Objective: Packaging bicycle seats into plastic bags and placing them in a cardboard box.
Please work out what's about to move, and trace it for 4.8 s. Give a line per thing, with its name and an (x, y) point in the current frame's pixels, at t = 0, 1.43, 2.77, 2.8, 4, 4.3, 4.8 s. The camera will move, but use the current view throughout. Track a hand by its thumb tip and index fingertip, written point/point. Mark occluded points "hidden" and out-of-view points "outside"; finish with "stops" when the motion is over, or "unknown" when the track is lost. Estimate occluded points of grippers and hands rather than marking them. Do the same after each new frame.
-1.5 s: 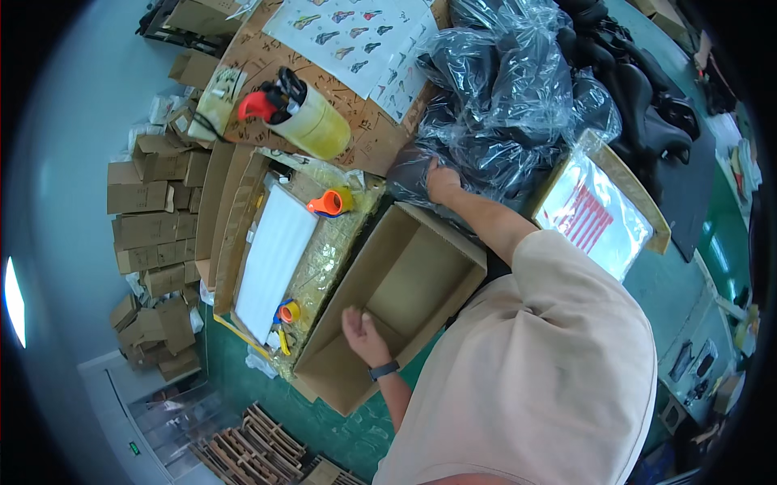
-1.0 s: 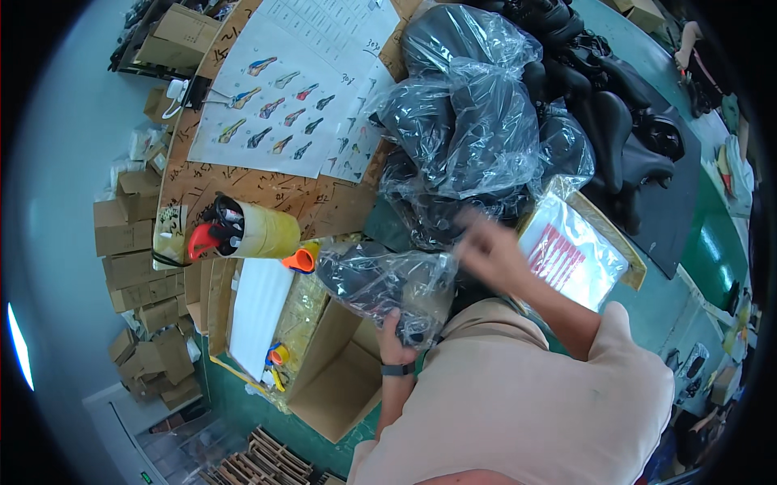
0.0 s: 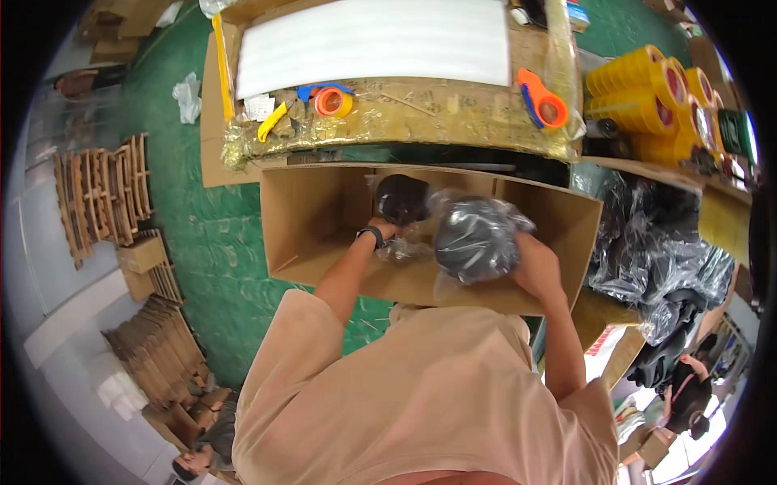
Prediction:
bagged black bicycle seat: (401, 201) (369, 195) stops
bagged black bicycle seat: (477, 239) (404, 196) stops
bagged black bicycle seat: hidden (669, 239) (567, 272) (562, 270) (438, 194) (436, 201) (444, 202)
bagged black bicycle seat: (713, 241) (713, 241) (714, 247) (717, 245) (482, 219) (466, 209) (471, 204)
left hand: (399, 238)/(387, 230) (568, 252)/(568, 225) (541, 324)/(541, 293) (535, 324)/(535, 292) (440, 224)/(434, 210) (434, 222)/(424, 203) (532, 268)/(534, 240)
right hand: (513, 266)/(514, 241) (648, 276)/(673, 285) (693, 246)/(700, 237) (695, 245)/(702, 236) (494, 203)/(490, 197) (491, 226)/(487, 213) (652, 278)/(678, 282)

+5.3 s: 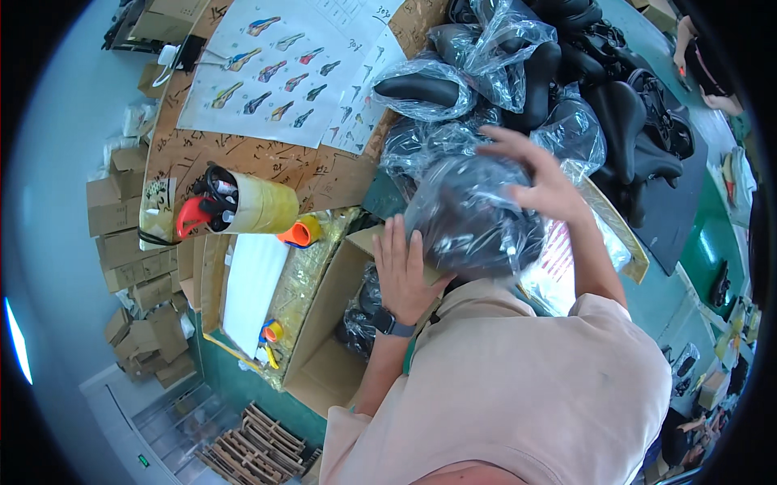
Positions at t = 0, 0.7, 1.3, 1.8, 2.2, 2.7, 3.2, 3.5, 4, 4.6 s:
bagged black bicycle seat: (474, 218) (371, 336) (409, 261) (394, 264) (394, 264) (394, 264) hidden hidden hidden hidden
bagged black bicycle seat: (422, 91) (412, 107) (392, 178) (415, 173) (433, 198) (431, 205) (391, 279) (334, 356) (317, 392) (358, 351)
white foam sheet: (254, 291) (254, 291) (254, 291) (254, 291) (267, 288) (270, 291) (395, 283) stops
bagged black bicycle seat: hidden hidden hidden hidden hidden hidden (435, 219) (450, 183) (407, 220) (365, 324)
left hand: (442, 269)/(410, 228) (381, 369)/(387, 358) (431, 270)/(430, 264) (281, 277)/(276, 272) (281, 258)/(281, 256) (289, 303)/(286, 300) (408, 332)/(409, 307) (376, 359)/(369, 350) (343, 403)/(334, 405) (353, 363)/(350, 359)
right hand: (499, 193)/(484, 134) (419, 114)/(406, 91) (422, 199)/(413, 173) (450, 210)/(449, 160) (470, 239)/(466, 195) (466, 243)/(469, 199) (464, 312)/(442, 278) (494, 194)/(485, 161) (445, 234)/(441, 203) (361, 328)/(368, 311)

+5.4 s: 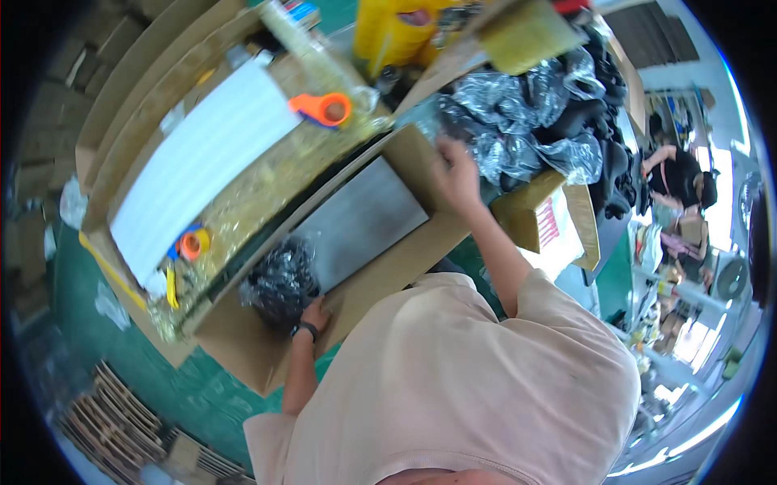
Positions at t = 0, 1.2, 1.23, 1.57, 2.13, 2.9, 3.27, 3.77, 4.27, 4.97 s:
bagged black bicycle seat: (495, 103) (446, 170) (437, 182) (350, 272) (357, 258) (335, 248) (330, 238) stops
bagged black bicycle seat: (548, 91) (549, 82) (544, 78) (541, 78) (498, 184) (354, 210) stops
bagged black bicycle seat: hidden (500, 104) (500, 104) (500, 104) (500, 104) (500, 104) (506, 104) (542, 135) (330, 250) (385, 186)
left hand: (330, 308)/(321, 292) (498, 226)/(485, 215) (492, 236)/(479, 225) (417, 286)/(399, 271) (333, 245)/(336, 241) (348, 291)/(342, 273) (389, 255)/(379, 229) (521, 155)/(532, 169) (400, 283)/(383, 273) (387, 202)/(394, 195)
right hand: (433, 167)/(439, 147) (531, 97)/(551, 99) (528, 92)/(550, 99) (527, 94)/(543, 101) (521, 234)/(517, 205) (415, 180)/(410, 165) (510, 122)/(512, 99) (555, 165)/(569, 151) (473, 161)/(488, 130) (469, 182)/(487, 168)

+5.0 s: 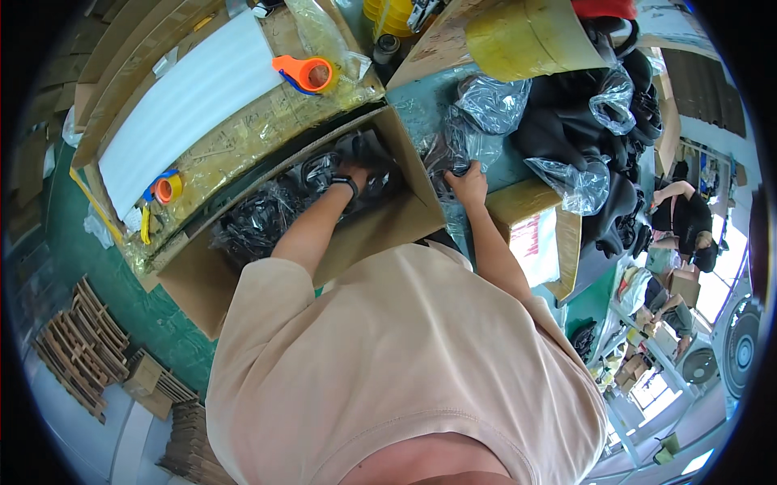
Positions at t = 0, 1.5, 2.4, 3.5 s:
bagged black bicycle seat: (459, 145) (223, 274) (236, 242) (382, 246)
bagged black bicycle seat: (494, 103) (444, 147) (265, 227) (410, 215)
bagged black bicycle seat: (575, 183) (575, 183) (575, 183) (574, 164)
left hand: (361, 175)/(370, 169) (247, 292)/(238, 290) (265, 254)/(250, 249) (478, 174)/(478, 149)
right hand: (448, 174)/(473, 163) (453, 183)/(450, 167) (281, 241)/(267, 235) (583, 174)/(595, 162)

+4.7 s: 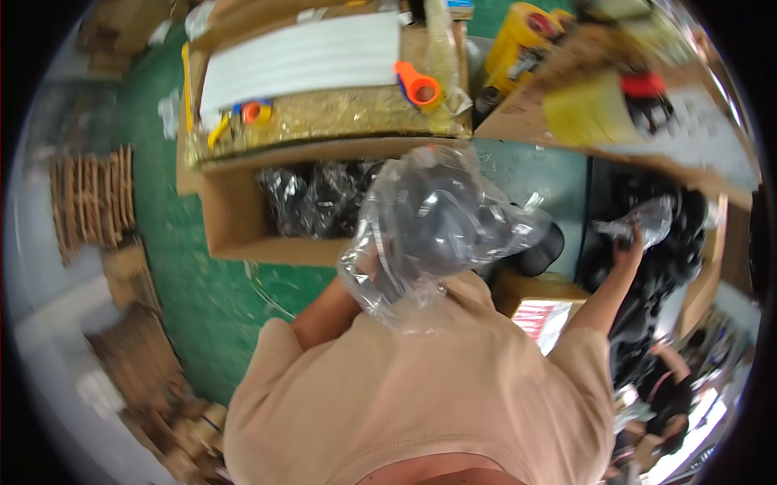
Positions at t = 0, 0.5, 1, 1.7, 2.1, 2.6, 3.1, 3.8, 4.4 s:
bagged black bicycle seat: (431, 222) (360, 188) (365, 186) (360, 190) (370, 211) hidden hidden hidden hidden
bagged black bicycle seat: (643, 223) (424, 215) (415, 197) (419, 198) (419, 198) hidden hidden hidden hidden
black bicycle seat: (537, 246) (537, 246) (537, 246) (542, 235) (530, 274) (502, 441) (474, 406) stops
clear plastic bag with red print: (540, 323) (540, 323) (540, 323) (540, 323) (540, 323) (540, 323) (528, 324) (527, 299) (528, 326)
left hand: (410, 255)/(431, 229) (374, 207)/(380, 211) (387, 211)/(368, 199) (374, 211)/(357, 190) (407, 250)/(414, 235) (459, 313)/(472, 308) (508, 385)/(516, 380) (506, 355)/(503, 347) (524, 357)/(519, 352)
right hand: (636, 226)/(632, 227) (467, 231)/(458, 202) (402, 196)/(397, 190) (516, 227)/(525, 209) (543, 283)/(565, 283) (492, 449)/(485, 458) (451, 405)/(459, 412) (464, 400)/(470, 408) (467, 398)/(460, 390)

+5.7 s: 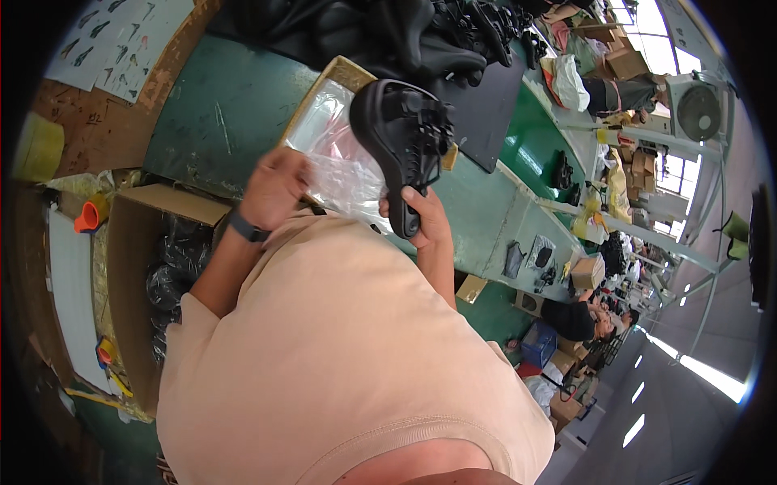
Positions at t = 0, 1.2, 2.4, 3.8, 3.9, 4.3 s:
black bicycle seat: (402, 139) (267, 48) (240, 101) stops
black bicycle seat: (407, 24) (408, 22) (416, 259) (446, 214) (453, 216) (406, 203)
clear plastic bag with red print: (340, 164) (271, 47) (242, 106) stops
clear plastic bag with red print: hidden (370, 127) (354, 158) (368, 179) stops
left hand: (297, 160)/(305, 163) (252, 71)/(267, 73) (401, 179)/(393, 177) (349, 174)/(347, 176) (359, 191)/(357, 192) (376, 229)/(379, 235)
right hand: (406, 189)/(394, 179) (402, 69)/(433, 40) (407, 261)/(399, 262) (430, 260)/(425, 230) (432, 267)/(428, 233) (396, 250)/(402, 232)

